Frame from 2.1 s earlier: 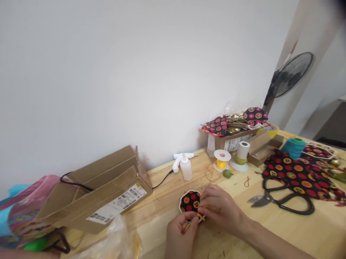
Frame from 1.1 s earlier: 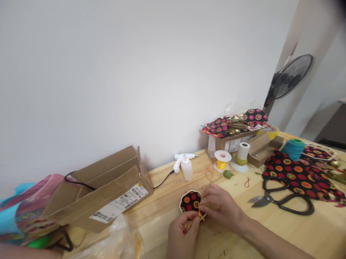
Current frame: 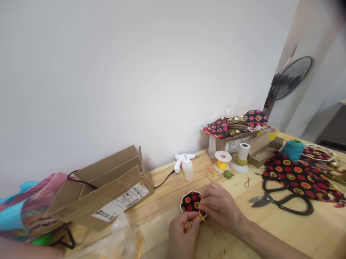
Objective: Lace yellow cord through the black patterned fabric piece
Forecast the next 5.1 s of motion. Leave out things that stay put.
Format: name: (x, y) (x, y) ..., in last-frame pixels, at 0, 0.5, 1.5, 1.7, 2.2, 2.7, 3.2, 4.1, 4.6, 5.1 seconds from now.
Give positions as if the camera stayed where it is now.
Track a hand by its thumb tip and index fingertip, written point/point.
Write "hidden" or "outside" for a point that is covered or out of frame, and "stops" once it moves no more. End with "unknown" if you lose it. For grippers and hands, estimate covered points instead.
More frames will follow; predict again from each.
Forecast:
yellow cord: (201, 213) (200, 210) (205, 205) (209, 204) (196, 219) (197, 215) (197, 214) (195, 210) (192, 214) (193, 216)
left hand: (201, 216)/(202, 215) (201, 215)/(202, 216) (198, 217)/(198, 223) (197, 218)/(197, 214) (197, 219)/(200, 212) (196, 215)/(200, 213) (197, 214)/(205, 215) (198, 211)/(203, 214) (196, 212)/(196, 214) (193, 213)/(188, 198)
right hand: (200, 204)/(200, 209) (202, 202)/(199, 202) (233, 168)/(230, 173) (289, 158)/(286, 166) (198, 215)/(195, 217) (196, 206)/(195, 210) (197, 203)/(197, 210) (198, 211)/(192, 213) (199, 211)/(195, 216) (198, 210)/(195, 216)

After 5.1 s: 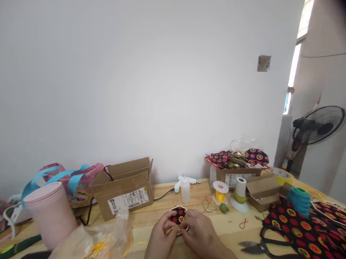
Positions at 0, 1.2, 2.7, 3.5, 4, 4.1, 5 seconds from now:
left hand: (179, 226)/(179, 213) (181, 231)/(183, 222) (181, 228)/(185, 232) (182, 228)/(187, 232) (182, 227)/(186, 233) (183, 227)/(186, 230) (183, 228)/(187, 233)
right hand: (185, 227)/(181, 233) (185, 231)/(187, 225) (185, 237)/(183, 232) (187, 226)/(185, 231) (187, 222)/(187, 229) stops

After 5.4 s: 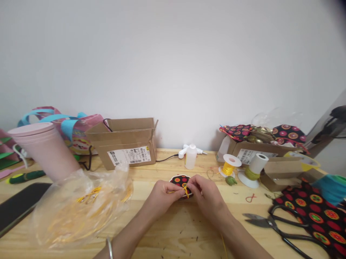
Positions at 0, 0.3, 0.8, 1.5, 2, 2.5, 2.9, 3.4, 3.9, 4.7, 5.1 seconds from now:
right hand: (190, 183)/(190, 190) (188, 184)/(187, 190) (187, 190)/(184, 195) (188, 187)/(185, 191) (190, 184)/(187, 190) (187, 187)/(185, 190) (186, 189)/(185, 194) (188, 185)/(187, 189) (189, 186)/(187, 190) (190, 184)/(188, 188) (194, 179)/(191, 190)

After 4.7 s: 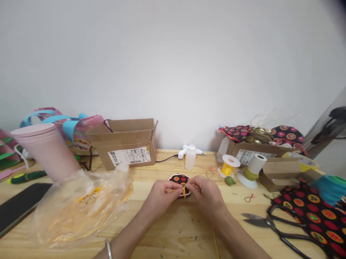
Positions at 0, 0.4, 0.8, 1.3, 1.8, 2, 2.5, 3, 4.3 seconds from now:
left hand: (184, 189)/(186, 192) (183, 188)/(183, 192) (183, 189)/(184, 192) (184, 188)/(187, 194) (181, 187)/(184, 191) (181, 189)/(183, 188) (182, 190)/(183, 182) (185, 192)/(185, 185) (181, 189)/(184, 191)
right hand: (189, 184)/(187, 189) (193, 179)/(190, 190) (188, 188)/(181, 186) (187, 191)/(183, 192) (186, 192)/(186, 196) (185, 192)/(186, 196) (185, 189)/(180, 194) (186, 192)/(185, 196) (195, 183)/(194, 187)

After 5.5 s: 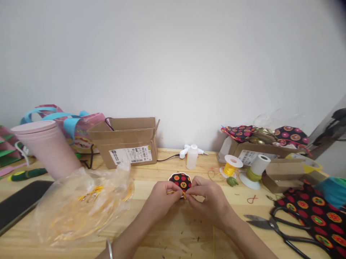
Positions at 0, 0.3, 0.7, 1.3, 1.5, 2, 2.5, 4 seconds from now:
right hand: (190, 193)/(185, 200) (192, 186)/(188, 191) (193, 185)/(189, 190) (194, 185)/(190, 190) (194, 185)/(190, 187) (193, 185)/(189, 189) (188, 192)/(182, 191) (190, 183)/(187, 186)

